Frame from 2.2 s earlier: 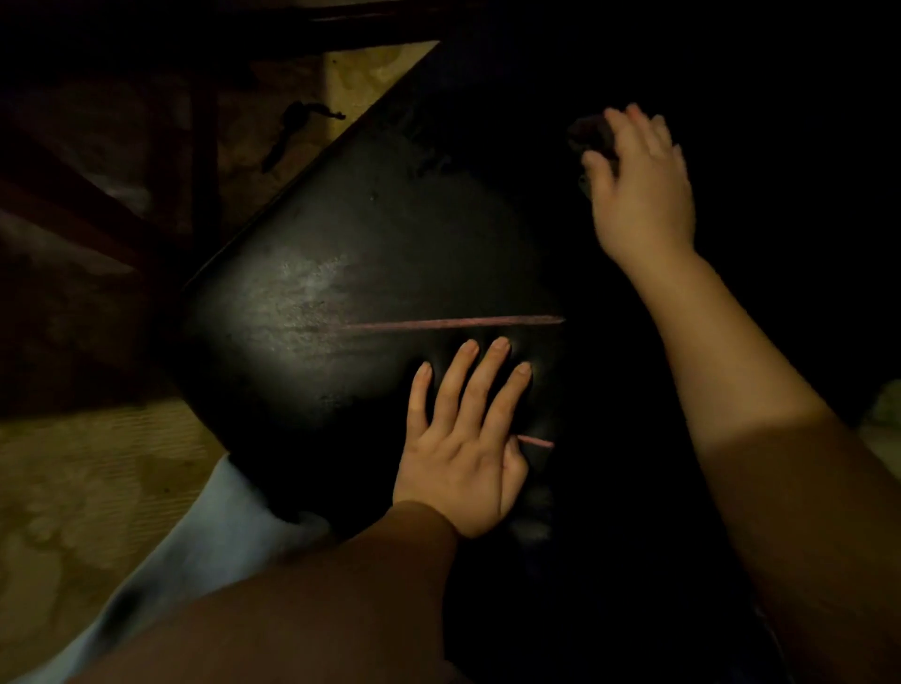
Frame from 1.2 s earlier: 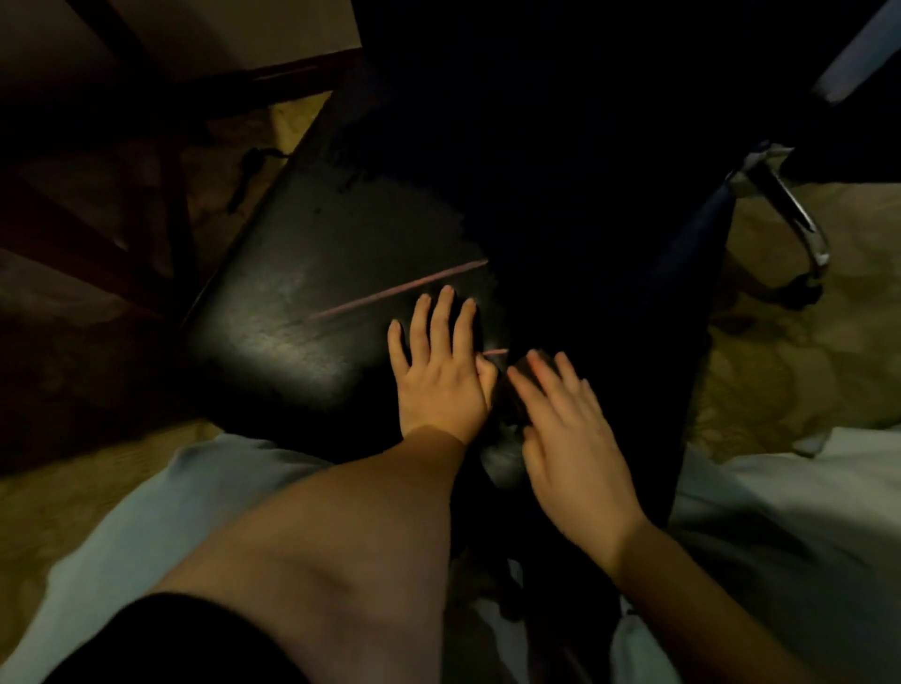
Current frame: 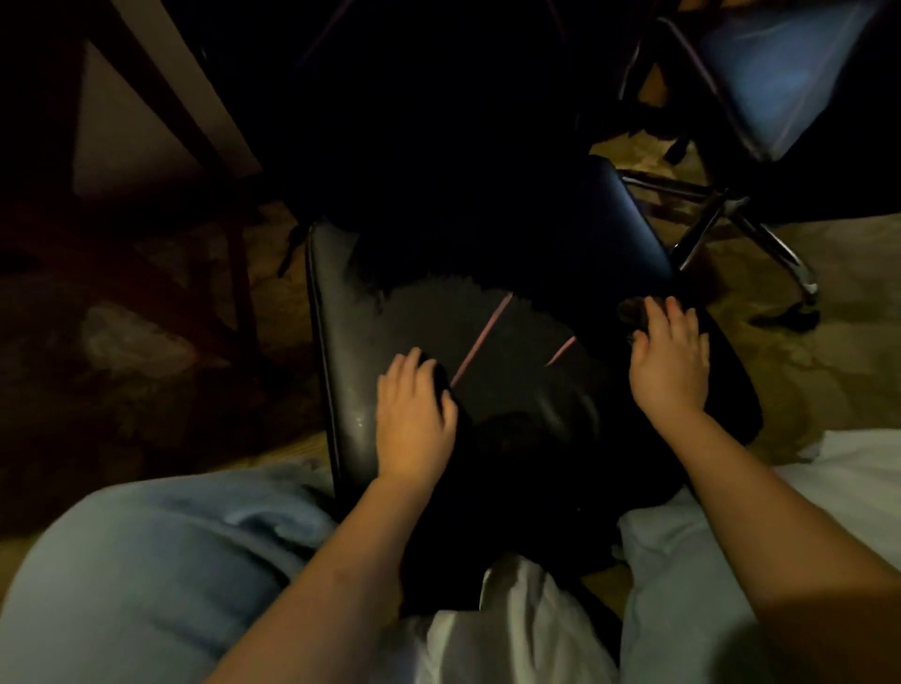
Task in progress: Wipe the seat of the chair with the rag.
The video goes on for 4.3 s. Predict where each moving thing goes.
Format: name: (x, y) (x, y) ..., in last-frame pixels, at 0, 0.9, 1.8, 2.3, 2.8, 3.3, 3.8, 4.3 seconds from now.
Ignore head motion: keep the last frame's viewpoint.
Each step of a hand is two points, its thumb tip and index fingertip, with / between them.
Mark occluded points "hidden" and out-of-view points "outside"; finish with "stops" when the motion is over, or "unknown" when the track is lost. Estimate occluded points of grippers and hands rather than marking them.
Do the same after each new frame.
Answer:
dark crumpled rag: (641, 319) (541, 382) (537, 391) (568, 304) (529, 412) (576, 310) (519, 394) (542, 329)
black leather swivel chair: (514, 310) (501, 302) stops
left hand: (444, 393)/(430, 367) (408, 401)/(385, 366) stops
right hand: (641, 338)/(652, 303) (550, 400)/(535, 361) (548, 410)/(528, 374) (574, 318)/(567, 282) (540, 438)/(509, 402) (583, 325)/(574, 288) (525, 414)/(501, 387) (547, 347)/(533, 316)

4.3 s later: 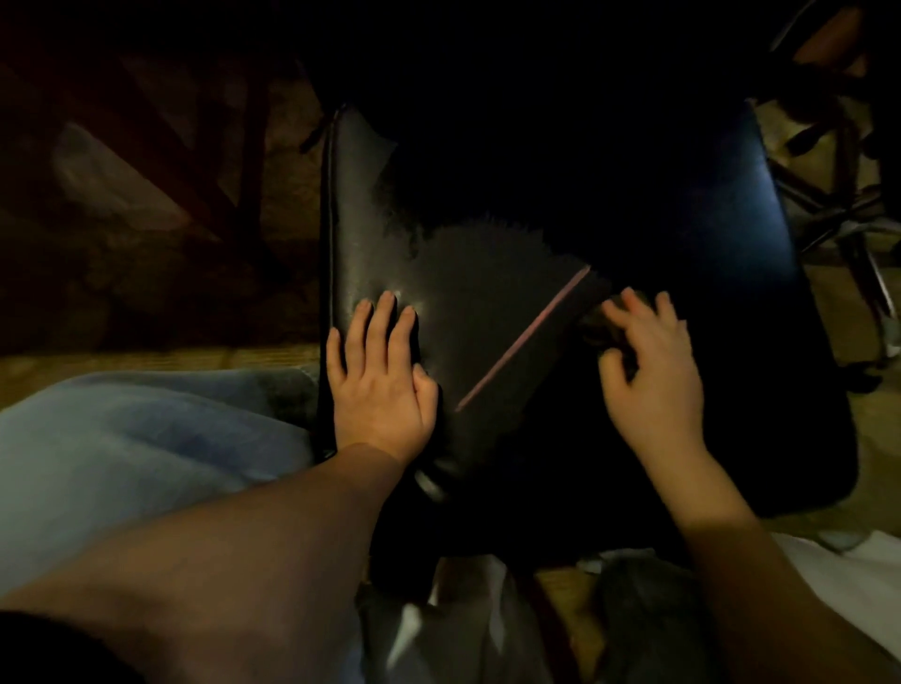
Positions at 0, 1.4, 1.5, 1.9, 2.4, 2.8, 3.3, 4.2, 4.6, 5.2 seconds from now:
dark crumpled rag: (612, 326) (536, 381) (585, 327) (589, 321) (569, 337) (587, 317) (596, 310) (566, 384) (573, 420) (546, 504)
black leather swivel chair: (570, 271) (567, 267) (568, 268) (567, 268) (569, 267) (568, 267) (568, 268) (560, 287) (550, 298) (525, 332)
left hand: (415, 366)/(401, 311) (416, 365)/(402, 310) (417, 367)/(403, 311) (417, 366)/(402, 310) (418, 366)/(403, 310) (417, 367)/(403, 310) (417, 367)/(402, 309) (426, 358)/(410, 314) (424, 447)/(419, 376) (415, 564)/(410, 479)
right hand: (611, 351)/(605, 306) (545, 412)/(519, 362) (586, 351)/(572, 303) (594, 346)/(582, 300) (573, 358)/(557, 308) (590, 341)/(575, 295) (599, 332)/(585, 284) (560, 408)/(583, 350) (556, 462)/(588, 401) (554, 546)/(578, 492)

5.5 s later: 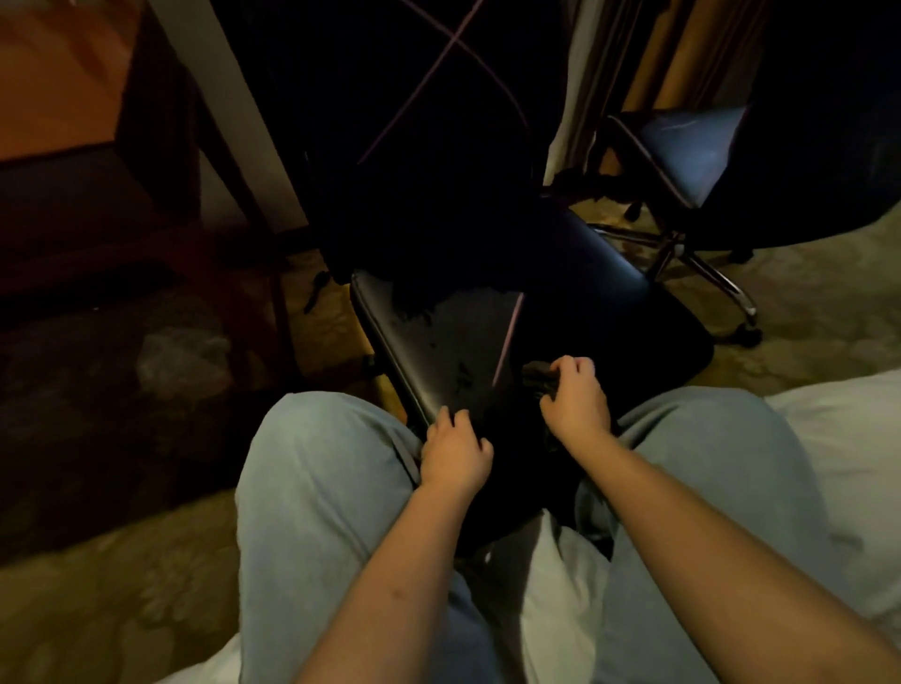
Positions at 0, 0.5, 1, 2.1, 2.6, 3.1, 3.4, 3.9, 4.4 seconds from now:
dark crumpled rag: (542, 378) (521, 395) (483, 403) (435, 419) (529, 393) (451, 401) (535, 359) (444, 397) (528, 353)
left hand: (483, 436)/(462, 409) (495, 462)/(481, 418) (429, 455)/(423, 424) (432, 439)/(414, 402) (458, 430)/(446, 405) (441, 425)/(431, 397) stops
right hand: (547, 396)/(555, 369) (542, 420)/(531, 376) (489, 421)/(477, 391) (446, 433)/(436, 405) (542, 394)/(545, 375) (464, 408)/(454, 382) (544, 370)/(543, 350) (460, 407)/(444, 381) (537, 365)/(540, 343)

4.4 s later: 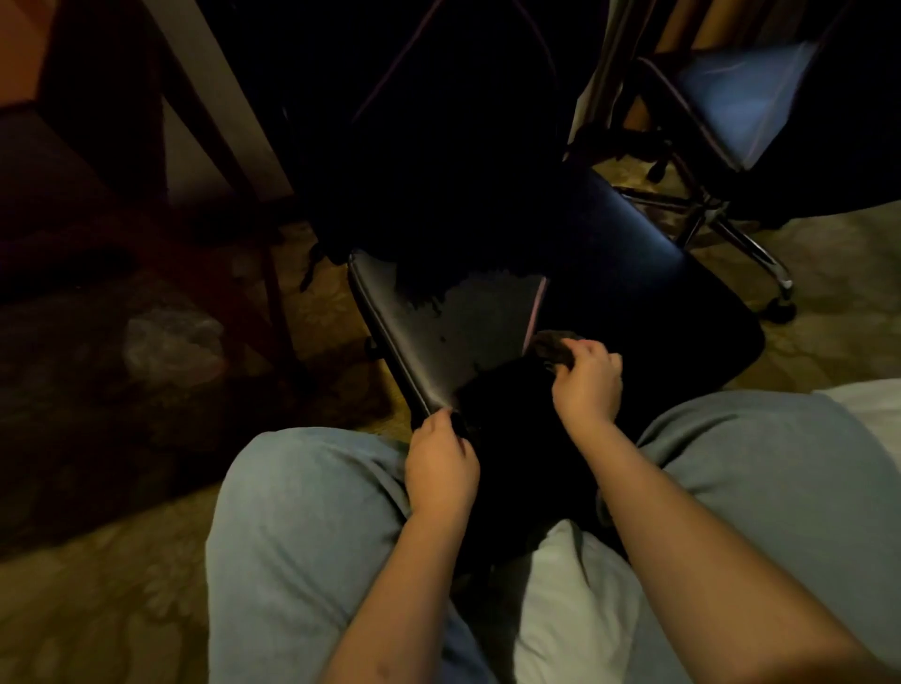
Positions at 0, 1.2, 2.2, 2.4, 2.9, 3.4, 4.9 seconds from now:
dark crumpled rag: (553, 350) (500, 363) (466, 372) (446, 382) (552, 327) (494, 351) (543, 278)
left hand: (456, 431)/(447, 401) (460, 428)/(450, 404) (457, 427)/(450, 409) (456, 426)/(451, 411) (474, 406)/(458, 377) (490, 365)/(471, 339) (496, 374)/(475, 346)
right hand: (565, 364)/(567, 338) (518, 380)/(506, 351) (462, 382)/(462, 353) (457, 388)/(447, 362) (554, 341)/(554, 320) (506, 356)/(490, 338) (548, 288)/(544, 272)

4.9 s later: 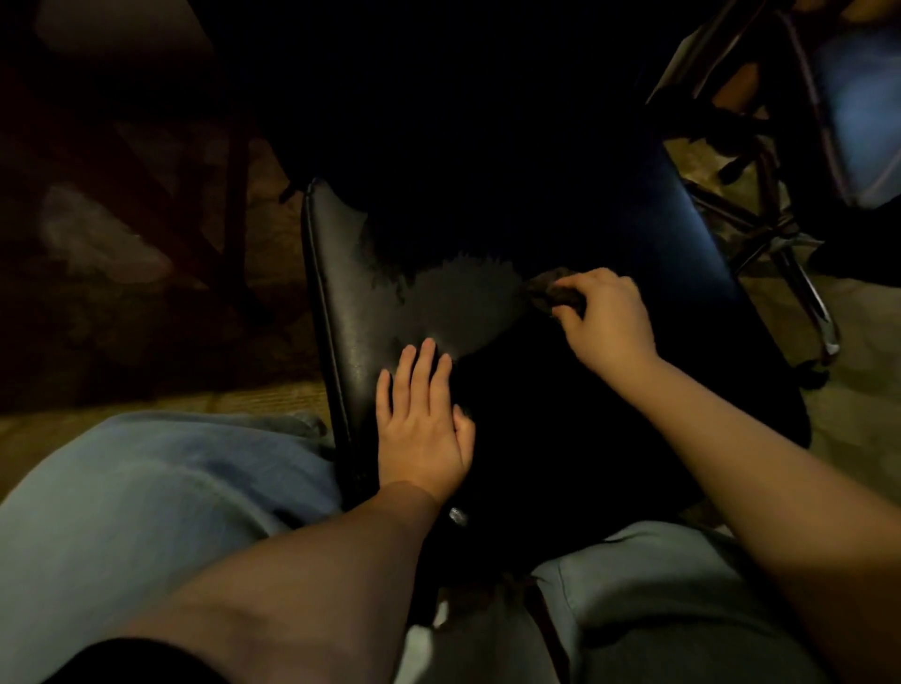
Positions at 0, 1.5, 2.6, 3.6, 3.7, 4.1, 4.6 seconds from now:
dark crumpled rag: (555, 290) (513, 273) (544, 241) (502, 245) (478, 247) (349, 322) (470, 248)
black leather swivel chair: (535, 289) (530, 279) (525, 276) stops
left hand: (453, 405)/(439, 357) (454, 406)/(440, 360) (454, 406)/(440, 360) (454, 408)/(440, 358) (455, 409)/(441, 359) (453, 410)/(433, 377) (454, 407)/(440, 356)
right hand: (557, 306)/(558, 281) (537, 292)/(518, 258) (559, 268)/(551, 230) (533, 269)/(504, 239) (504, 274)/(480, 239) (380, 328)/(339, 314) (496, 273)/(470, 246)

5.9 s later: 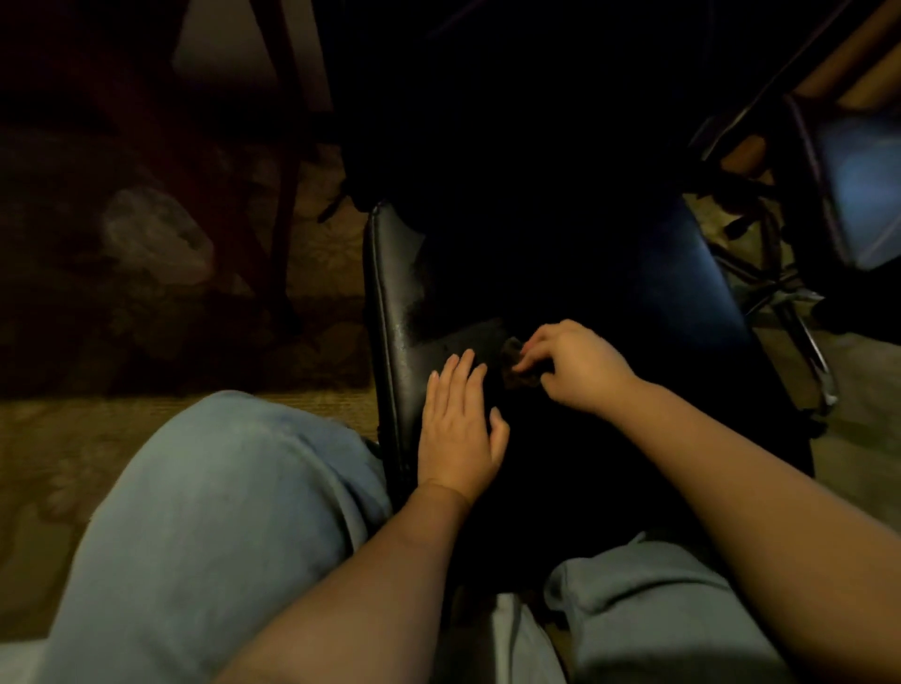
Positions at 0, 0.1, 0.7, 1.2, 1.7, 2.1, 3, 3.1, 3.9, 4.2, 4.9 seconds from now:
dark crumpled rag: (521, 361) (525, 390) (498, 304) (510, 387) (488, 307) (487, 402) (466, 394) (463, 398) (418, 398) (441, 395) (438, 507)
left hand: (494, 409)/(478, 373) (492, 404)/(482, 378) (419, 383)/(385, 355) (419, 387)/(388, 359) (425, 388)/(390, 361) (424, 389)/(390, 360) (410, 385)/(389, 360) (394, 385)/(389, 363) (351, 367)/(388, 355) (346, 373)/(386, 360) (354, 372)/(393, 366)
right hand: (543, 369)/(511, 366) (541, 392)/(513, 394) (522, 312)/(497, 291) (528, 376)/(502, 388) (510, 313)/(487, 288) (496, 382)/(473, 396) (485, 382)/(455, 393) (491, 383)/(458, 400) (434, 387)/(396, 386) (462, 378)/(420, 388) (450, 533)/(417, 527)

